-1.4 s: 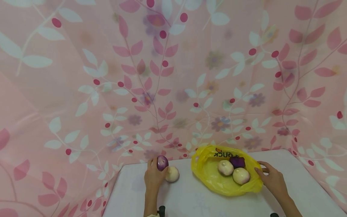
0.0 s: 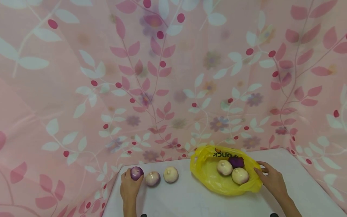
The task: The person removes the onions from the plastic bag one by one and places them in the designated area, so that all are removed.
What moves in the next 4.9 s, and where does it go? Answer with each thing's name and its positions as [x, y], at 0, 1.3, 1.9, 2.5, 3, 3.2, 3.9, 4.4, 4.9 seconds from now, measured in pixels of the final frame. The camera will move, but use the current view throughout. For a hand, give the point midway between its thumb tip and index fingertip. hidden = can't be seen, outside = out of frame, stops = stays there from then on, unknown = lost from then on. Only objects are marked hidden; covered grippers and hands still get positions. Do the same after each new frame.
left hand: [135, 174] [134, 181] [134, 180] [136, 175] [146, 169] [150, 168] [171, 166] [181, 167] [188, 167]

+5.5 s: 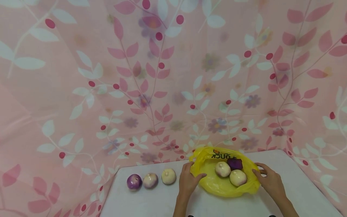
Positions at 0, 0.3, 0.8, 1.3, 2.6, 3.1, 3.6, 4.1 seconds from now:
left hand: [199, 169] [202, 168] [208, 168] [213, 168] [221, 170] [225, 170] stops

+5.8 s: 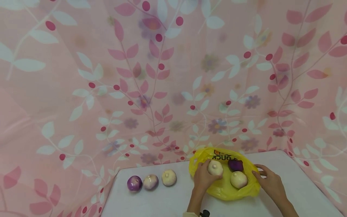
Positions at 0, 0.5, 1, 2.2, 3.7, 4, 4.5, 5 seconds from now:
white onion: [215, 168] [211, 169] [206, 171] [192, 178] [175, 191] [174, 192] [173, 194] [172, 195]
left hand: [216, 169] [212, 170] [207, 171] [193, 178] [176, 193] [175, 194] [174, 195] [171, 194]

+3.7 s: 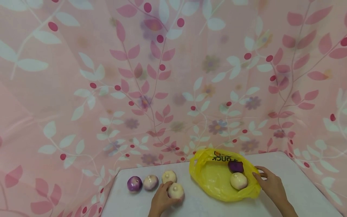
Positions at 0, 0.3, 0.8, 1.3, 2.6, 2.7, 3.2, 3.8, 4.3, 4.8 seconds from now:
left hand: [176, 193] [175, 195] [174, 195] [172, 194] [186, 183] [188, 182] [200, 178] [212, 177] [220, 176] [228, 177]

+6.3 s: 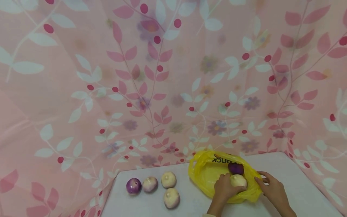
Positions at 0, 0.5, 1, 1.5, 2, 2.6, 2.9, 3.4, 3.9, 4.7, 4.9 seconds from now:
white onion: [239, 183] [239, 183] [239, 183] [238, 183] [233, 181] [227, 180] [222, 179] [214, 178] [206, 178] [195, 183] [191, 183]
left hand: [238, 185] [240, 185] [240, 185] [239, 185] [234, 183] [228, 181] [223, 181] [215, 179] [207, 180] [195, 184] [192, 183]

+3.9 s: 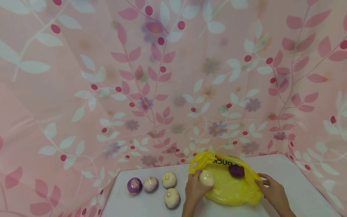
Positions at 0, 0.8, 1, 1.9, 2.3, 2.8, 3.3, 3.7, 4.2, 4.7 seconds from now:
white onion: [207, 179] [196, 183] [192, 183] [173, 187] [167, 185] [160, 188] [155, 192] [155, 196] [155, 198] [154, 198]
left hand: [207, 181] [196, 184] [193, 184] [173, 187] [167, 186] [159, 188] [155, 193] [153, 196] [154, 198] [151, 199]

